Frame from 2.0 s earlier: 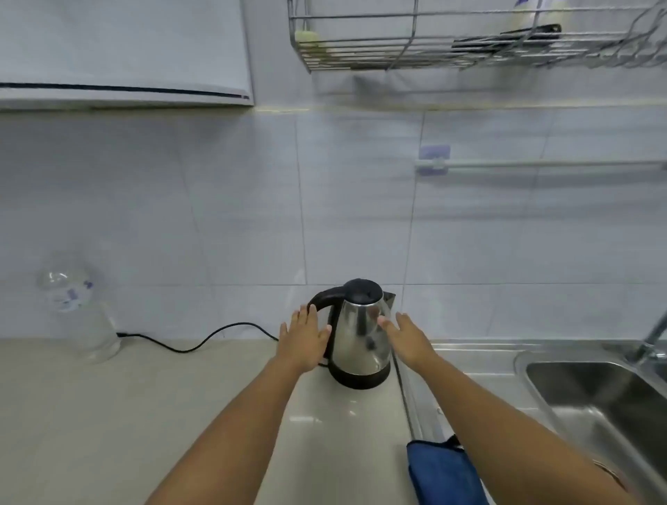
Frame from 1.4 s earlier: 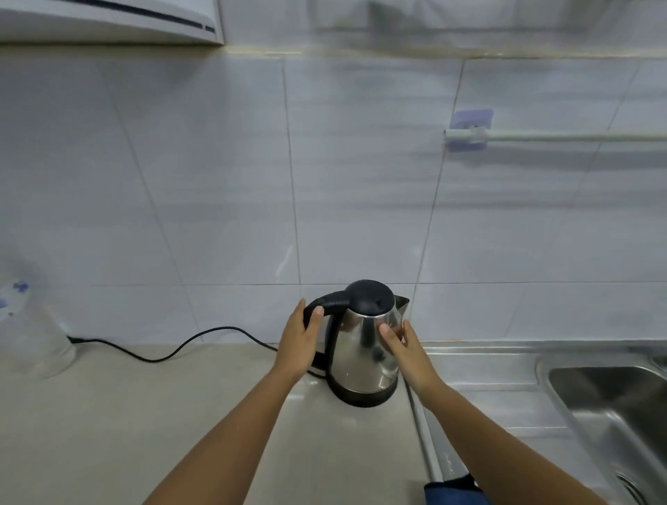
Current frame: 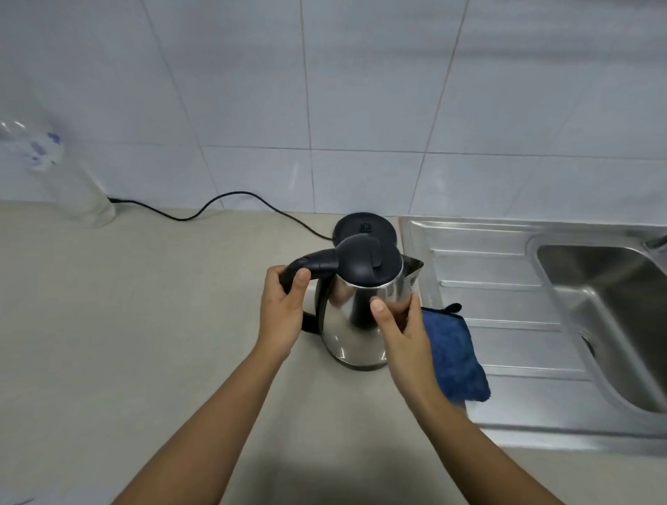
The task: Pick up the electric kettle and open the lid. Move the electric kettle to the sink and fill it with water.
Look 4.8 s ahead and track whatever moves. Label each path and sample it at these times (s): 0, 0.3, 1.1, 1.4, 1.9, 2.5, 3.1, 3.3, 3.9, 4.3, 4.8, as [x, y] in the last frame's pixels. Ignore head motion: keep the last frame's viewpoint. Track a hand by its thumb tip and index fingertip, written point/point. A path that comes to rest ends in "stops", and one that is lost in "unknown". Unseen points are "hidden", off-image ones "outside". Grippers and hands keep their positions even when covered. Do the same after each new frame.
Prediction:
stainless steel electric kettle with black lid: [360, 307] [367, 318] [371, 328] [368, 329] [370, 331] [361, 327] [361, 322] [360, 322] [366, 313] [423, 271] [635, 296]
left hand: [307, 267]/[298, 272] [314, 283]/[304, 285] [399, 269]/[380, 232] [390, 261]/[381, 235] [402, 264]/[377, 219] [380, 267]/[343, 208] [315, 274]/[320, 276] [322, 281]/[321, 267] [321, 278]/[315, 282] [377, 222]/[367, 227] [614, 233]/[559, 244]
right hand: [372, 303]/[401, 279] [385, 324]/[413, 293] [368, 339]/[401, 290] [366, 338]/[398, 291] [366, 341]/[398, 294] [365, 333]/[423, 301] [364, 335]/[415, 300] [365, 335]/[415, 301] [370, 321]/[419, 292] [434, 274]/[466, 243] outside

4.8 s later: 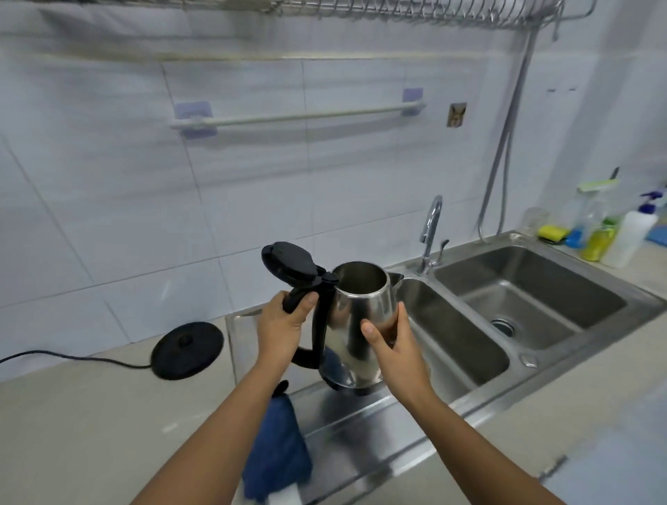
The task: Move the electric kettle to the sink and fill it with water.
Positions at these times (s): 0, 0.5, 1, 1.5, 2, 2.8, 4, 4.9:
stainless steel electric kettle with black lid: [356, 327] [434, 314] [427, 298] [425, 291] [424, 291] [423, 293] [420, 287] [419, 288]
left hand: [311, 291]/[303, 306] [400, 282]/[389, 299] [402, 266]/[389, 284] [394, 267]/[389, 279] [388, 269]/[388, 272] [389, 268]/[387, 276] [390, 258]/[381, 273] [388, 263]/[381, 275]
right hand: [363, 321]/[395, 294] [439, 306]/[457, 292] [436, 293]/[439, 288] [449, 254]/[451, 238] [447, 257]/[447, 240] [454, 264]/[453, 247] [417, 281]/[428, 268] [419, 281]/[428, 268]

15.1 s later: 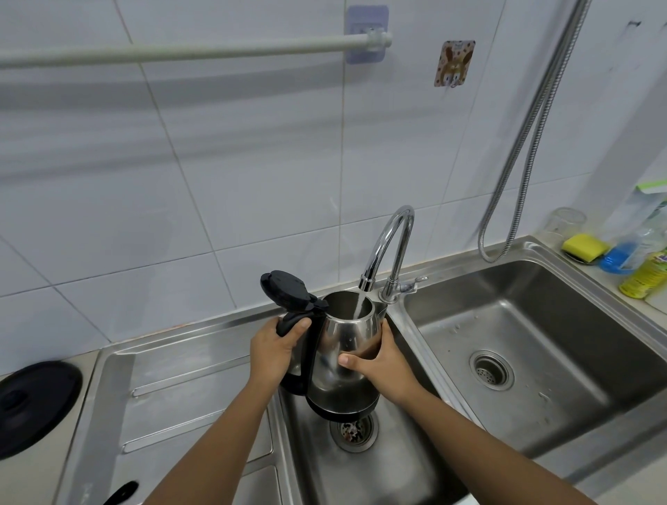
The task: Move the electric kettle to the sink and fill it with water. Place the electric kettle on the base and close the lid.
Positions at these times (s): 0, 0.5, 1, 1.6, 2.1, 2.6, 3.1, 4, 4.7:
stainless steel electric kettle with black lid: [344, 356] [345, 355] [346, 355] [348, 351] [341, 355] [329, 378] [130, 472] outside outside
left hand: [304, 317]/[298, 327] [305, 317]/[299, 327] [308, 318]/[300, 325] [303, 318]/[298, 326] [301, 324]/[295, 329] [274, 343]/[267, 353] [24, 430]/[40, 435] outside outside
right hand: [333, 360]/[372, 317] [335, 359]/[373, 316] [338, 363]/[376, 316] [404, 305]/[425, 282] [406, 296]/[421, 264] [319, 391]/[349, 330] [86, 502]/[168, 400] outside outside

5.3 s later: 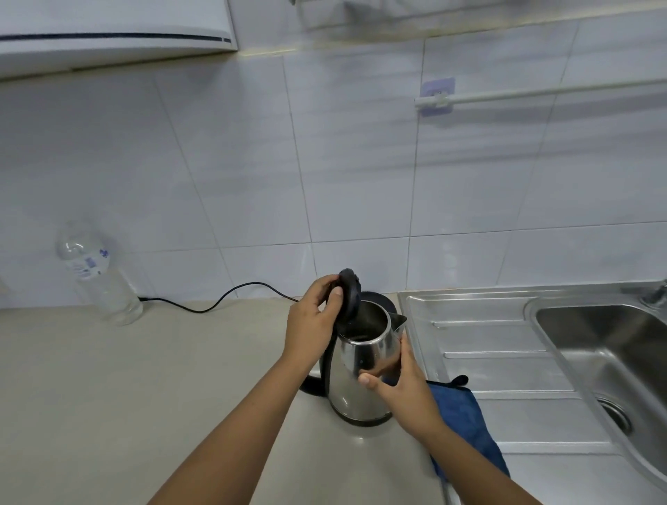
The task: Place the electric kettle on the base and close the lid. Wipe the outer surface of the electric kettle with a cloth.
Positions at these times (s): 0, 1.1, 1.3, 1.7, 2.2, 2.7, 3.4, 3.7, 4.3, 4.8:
blue cloth with black trim: [464, 425] [464, 425] [446, 419] [420, 370] [409, 377] [411, 398] [397, 404] [383, 383] [402, 401] [414, 369]
left hand: [338, 289]/[344, 279] [346, 295]/[347, 295] [318, 310]/[315, 340] [335, 335]/[335, 355] [335, 342]/[339, 357] [337, 342]/[337, 356] [342, 342]/[337, 354] [342, 342]/[337, 354] [339, 340]/[336, 353] [331, 339]/[332, 353]
right hand: [353, 375]/[396, 326] [384, 403]/[412, 357] [420, 441]/[451, 388] [409, 375]/[424, 342] [404, 359]/[423, 345] [416, 383]/[423, 377] [381, 404]/[414, 381] [367, 405]/[382, 359] [395, 403]/[403, 364] [409, 339]/[401, 356]

